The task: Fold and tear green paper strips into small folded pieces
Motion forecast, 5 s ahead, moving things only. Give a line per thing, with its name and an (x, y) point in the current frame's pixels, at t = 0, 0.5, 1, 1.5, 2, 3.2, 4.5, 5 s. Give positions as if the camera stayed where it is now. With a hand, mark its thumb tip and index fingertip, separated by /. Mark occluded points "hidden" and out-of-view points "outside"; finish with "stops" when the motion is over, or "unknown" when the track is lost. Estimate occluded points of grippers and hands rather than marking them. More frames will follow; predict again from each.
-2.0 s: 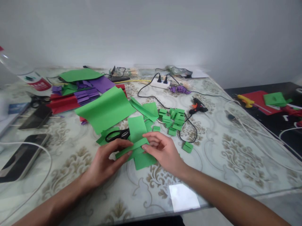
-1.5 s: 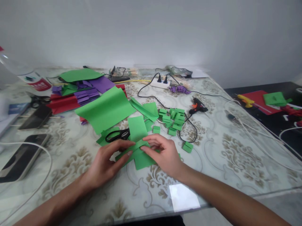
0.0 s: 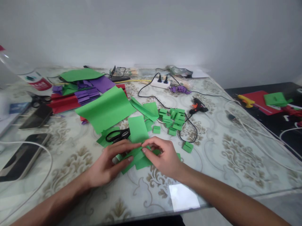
creased green paper strip: (134, 155) (133, 157) (133, 160) (131, 165) (132, 177) (146, 163) (138, 141) (137, 142)
left hand: (132, 157)/(142, 146) (132, 154)/(142, 145) (132, 155)/(139, 150) (126, 165)/(133, 156) (125, 161)/(135, 159) (132, 159)/(134, 161) (135, 154)/(131, 157) (134, 154)/(132, 159)
right hand: (144, 149)/(142, 148) (142, 149)/(141, 148) (141, 151)/(140, 149) (139, 152)/(139, 146) (135, 160)/(134, 157) (140, 163)/(133, 157) (134, 157)/(138, 157) (135, 158)/(136, 158)

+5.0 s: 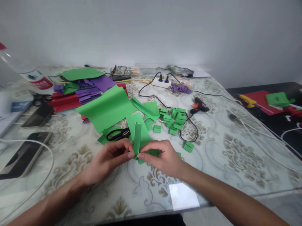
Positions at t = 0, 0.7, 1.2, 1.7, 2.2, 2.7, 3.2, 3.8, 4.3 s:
creased green paper strip: (137, 141) (137, 140) (137, 147) (128, 156) (131, 171) (131, 172) (127, 170) (136, 158) (137, 160)
left hand: (135, 153)/(133, 157) (134, 153)/(132, 155) (136, 158)/(135, 156) (122, 147)/(123, 148) (133, 160)/(133, 161) (135, 161)/(135, 162) (135, 158)/(135, 160) (134, 161)/(134, 157) (136, 161)/(135, 157)
right hand: (136, 156)/(137, 157) (140, 157)/(142, 146) (142, 156)/(138, 155) (143, 157)/(147, 136) (139, 162)/(138, 159) (136, 168)/(138, 164) (135, 168)/(137, 165) (136, 161)/(138, 160) (138, 159)/(140, 159)

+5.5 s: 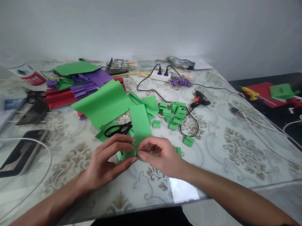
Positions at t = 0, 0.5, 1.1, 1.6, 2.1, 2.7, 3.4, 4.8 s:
creased green paper strip: (132, 153) (133, 165) (132, 164) (141, 176) (135, 170) (131, 169) (132, 174) (130, 174)
left hand: (133, 157)/(134, 151) (128, 145)/(129, 148) (131, 144)/(133, 147) (127, 163)/(142, 166) (125, 161)/(131, 166) (126, 168)/(132, 164) (122, 166)/(131, 167) (126, 170)/(134, 163)
right hand: (136, 155)/(138, 154) (140, 146)/(137, 138) (136, 147)/(141, 146) (136, 151)/(137, 152) (145, 153)/(135, 152) (138, 153)/(137, 154) (134, 165)/(132, 160) (136, 162)/(134, 158)

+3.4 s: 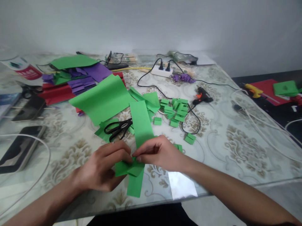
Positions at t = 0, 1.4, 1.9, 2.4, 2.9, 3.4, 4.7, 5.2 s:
creased green paper strip: (133, 172) (130, 172) (126, 178) (131, 173) (131, 174) (132, 175) (138, 165) (142, 163)
left hand: (122, 163)/(131, 164) (127, 167)/(135, 160) (126, 166)/(134, 161) (126, 173)/(135, 163) (128, 170)/(135, 165) (126, 170)/(133, 166) (130, 152)/(134, 152) (128, 151)/(134, 151)
right hand: (135, 162)/(133, 157) (137, 160)/(135, 155) (136, 163)/(136, 157) (138, 163)/(137, 162) (138, 166)/(137, 164) (139, 166)/(137, 167) (140, 150)/(140, 152) (143, 145)/(141, 147)

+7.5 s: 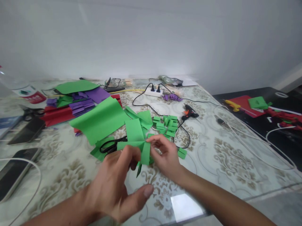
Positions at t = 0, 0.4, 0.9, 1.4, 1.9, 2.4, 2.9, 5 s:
creased green paper strip: (141, 153) (137, 147) (135, 150) (135, 153) (132, 150) (134, 151) (136, 148) (143, 136)
left hand: (149, 184)/(142, 168) (138, 147)/(137, 146) (138, 148)/(139, 148) (141, 150)/(139, 152) (139, 148)/(139, 147) (139, 148)/(141, 145) (139, 144)/(141, 143) (141, 145)/(138, 134)
right hand: (150, 145)/(147, 143) (149, 146)/(149, 146) (148, 150)/(147, 149) (148, 152)/(150, 157) (149, 153)/(146, 151) (147, 150)/(147, 145) (142, 152)/(145, 141) (144, 152)/(144, 154)

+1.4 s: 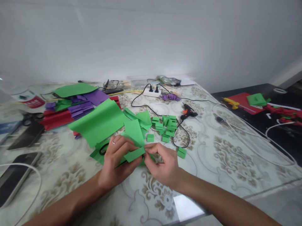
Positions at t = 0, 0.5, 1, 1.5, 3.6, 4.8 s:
creased green paper strip: (134, 154) (131, 151) (133, 152) (135, 149) (142, 136) (141, 143)
left hand: (140, 151)/(138, 153) (138, 149)/(138, 148) (138, 149)/(140, 146) (138, 145)/(140, 144) (140, 146)/(136, 135) (137, 151)/(140, 152)
right hand: (147, 153)/(149, 157) (148, 154)/(145, 152) (146, 151)/(145, 146) (142, 153)/(144, 142) (143, 152)/(143, 155) (139, 154)/(140, 155)

